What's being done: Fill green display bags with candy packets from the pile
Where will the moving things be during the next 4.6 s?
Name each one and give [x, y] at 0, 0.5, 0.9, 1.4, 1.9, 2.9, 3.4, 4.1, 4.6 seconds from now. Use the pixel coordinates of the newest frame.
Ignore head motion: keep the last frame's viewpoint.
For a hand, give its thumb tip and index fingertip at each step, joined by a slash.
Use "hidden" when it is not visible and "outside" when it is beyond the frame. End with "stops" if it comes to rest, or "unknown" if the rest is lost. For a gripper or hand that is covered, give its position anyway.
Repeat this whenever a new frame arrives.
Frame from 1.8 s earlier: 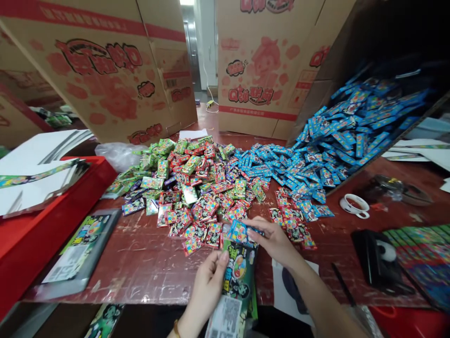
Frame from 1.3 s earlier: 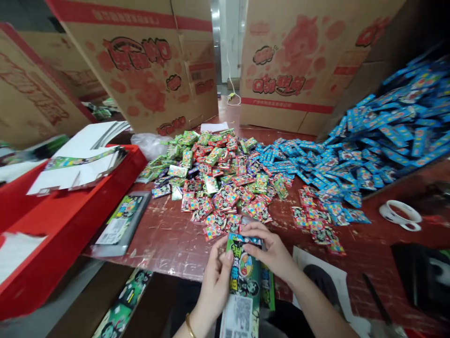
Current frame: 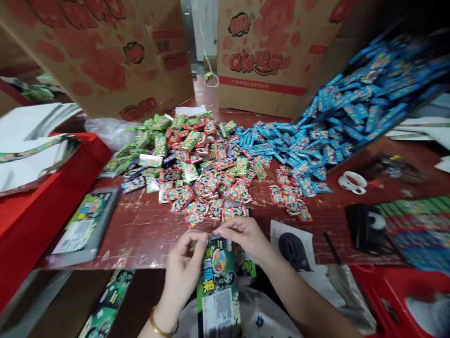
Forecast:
green display bag: [220, 286] [250, 267] [265, 272] [264, 272] [269, 264] [274, 248] [237, 284] [239, 287] [241, 281]
left hand: [206, 238]/[208, 240] [261, 222]/[257, 221] [284, 235]/[278, 233] [283, 235]/[278, 234] [296, 240]/[284, 222] [270, 251]/[268, 208] [239, 260]/[221, 234] [234, 243]/[233, 242] [241, 243]/[239, 241]
right hand: [218, 232]/[217, 232] [286, 217]/[285, 215] [285, 221]/[285, 224] [281, 218]/[278, 202] [302, 220]/[303, 197] [282, 245]/[287, 204] [258, 245]/[275, 226] [247, 241]/[262, 216] [253, 235]/[256, 218]

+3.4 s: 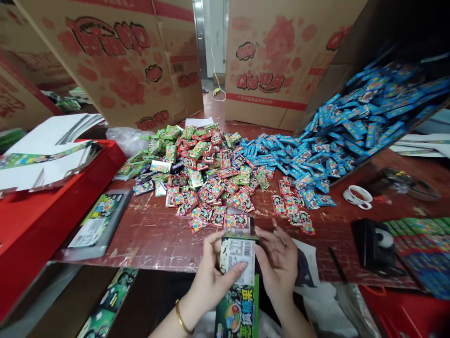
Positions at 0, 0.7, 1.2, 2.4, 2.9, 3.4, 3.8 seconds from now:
green display bag: [237, 286] [239, 290] [241, 285] [249, 281] outside hidden hidden
left hand: [241, 263]/[225, 237] [236, 247]/[236, 247] [243, 248]/[241, 246] [250, 236]/[236, 222] unknown
right hand: [259, 250]/[276, 233] [249, 247]/[264, 223] [255, 241]/[259, 226] [253, 236]/[245, 234] outside [431, 245]/[438, 237] [238, 223]/[235, 224]

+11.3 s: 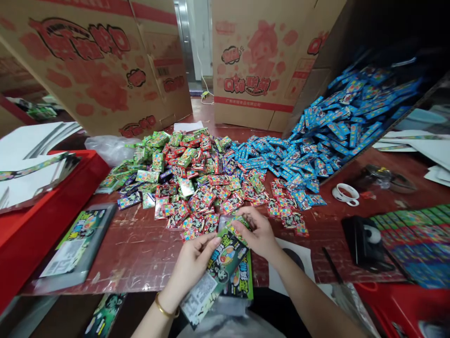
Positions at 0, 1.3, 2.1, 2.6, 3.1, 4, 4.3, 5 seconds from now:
green display bag: [213, 277] [183, 265] [203, 262] [200, 243] [197, 229] [208, 282] [210, 278] [226, 256]
red candy packet: hidden [222, 204] [220, 214] hidden hidden hidden hidden hidden
purple candy packet: hidden hidden hidden hidden [242, 169] [244, 232] [242, 234] [238, 222]
left hand: [221, 240]/[226, 235] [185, 232]/[190, 231] [207, 230]/[212, 224] unknown
right hand: [237, 221]/[238, 216] [222, 196]/[224, 195] [218, 234]/[216, 232] [242, 159]/[242, 161] [241, 173]/[241, 164] [245, 240]/[240, 228] [241, 226]/[240, 227] [240, 231]/[242, 221]

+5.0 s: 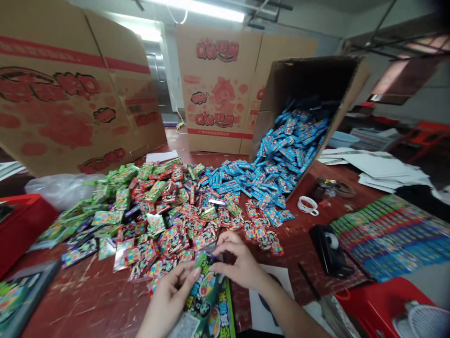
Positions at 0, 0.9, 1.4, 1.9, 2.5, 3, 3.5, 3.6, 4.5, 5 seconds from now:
green display bag: [199, 300] [212, 275] [203, 269] [196, 263] [201, 323] outside outside outside outside [212, 303]
blue candy packet: hidden hidden hidden [242, 207] [206, 238] [199, 273] [195, 297] hidden hidden hidden
left hand: [202, 270]/[205, 262] [209, 261]/[214, 257] unknown
right hand: [212, 265]/[214, 253] [217, 258]/[214, 245] [234, 180]/[233, 180] [246, 207]/[250, 194] [218, 238]/[218, 240] [202, 269]/[198, 261] [199, 298]/[194, 293] [199, 303]/[192, 303] [207, 288]/[206, 289] [235, 264]/[233, 250]

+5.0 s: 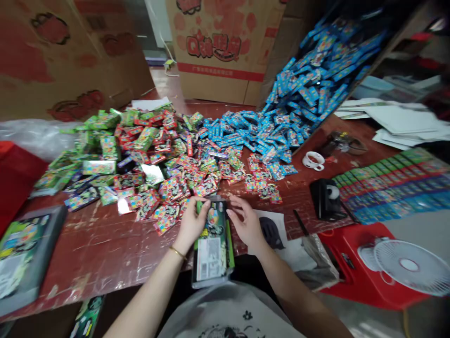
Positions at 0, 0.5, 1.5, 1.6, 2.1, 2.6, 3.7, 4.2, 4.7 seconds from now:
green display bag: [211, 242] [233, 236] stops
dark slotted plastic piece: [271, 232] [286, 220] hidden hidden hidden [329, 201] stops
white sticker sheet: [270, 232] [270, 232] [282, 237] [278, 236] [278, 239] [274, 243] [272, 249] [269, 255] [253, 242]
left hand: [209, 205]/[208, 205] [262, 226]/[266, 209] [266, 206]/[254, 213] [265, 207]/[254, 213] [265, 198]/[255, 210] [259, 203]/[249, 216] [272, 205]/[265, 221] [256, 206]/[252, 229] [262, 209]/[256, 219]
right hand: [234, 212]/[232, 200] [280, 221]/[287, 208] [291, 199]/[284, 203] [286, 204]/[283, 197] [290, 198]/[287, 205] [293, 204]/[296, 219] [297, 213]/[294, 222] [297, 227]/[295, 236] [288, 214]/[285, 215]

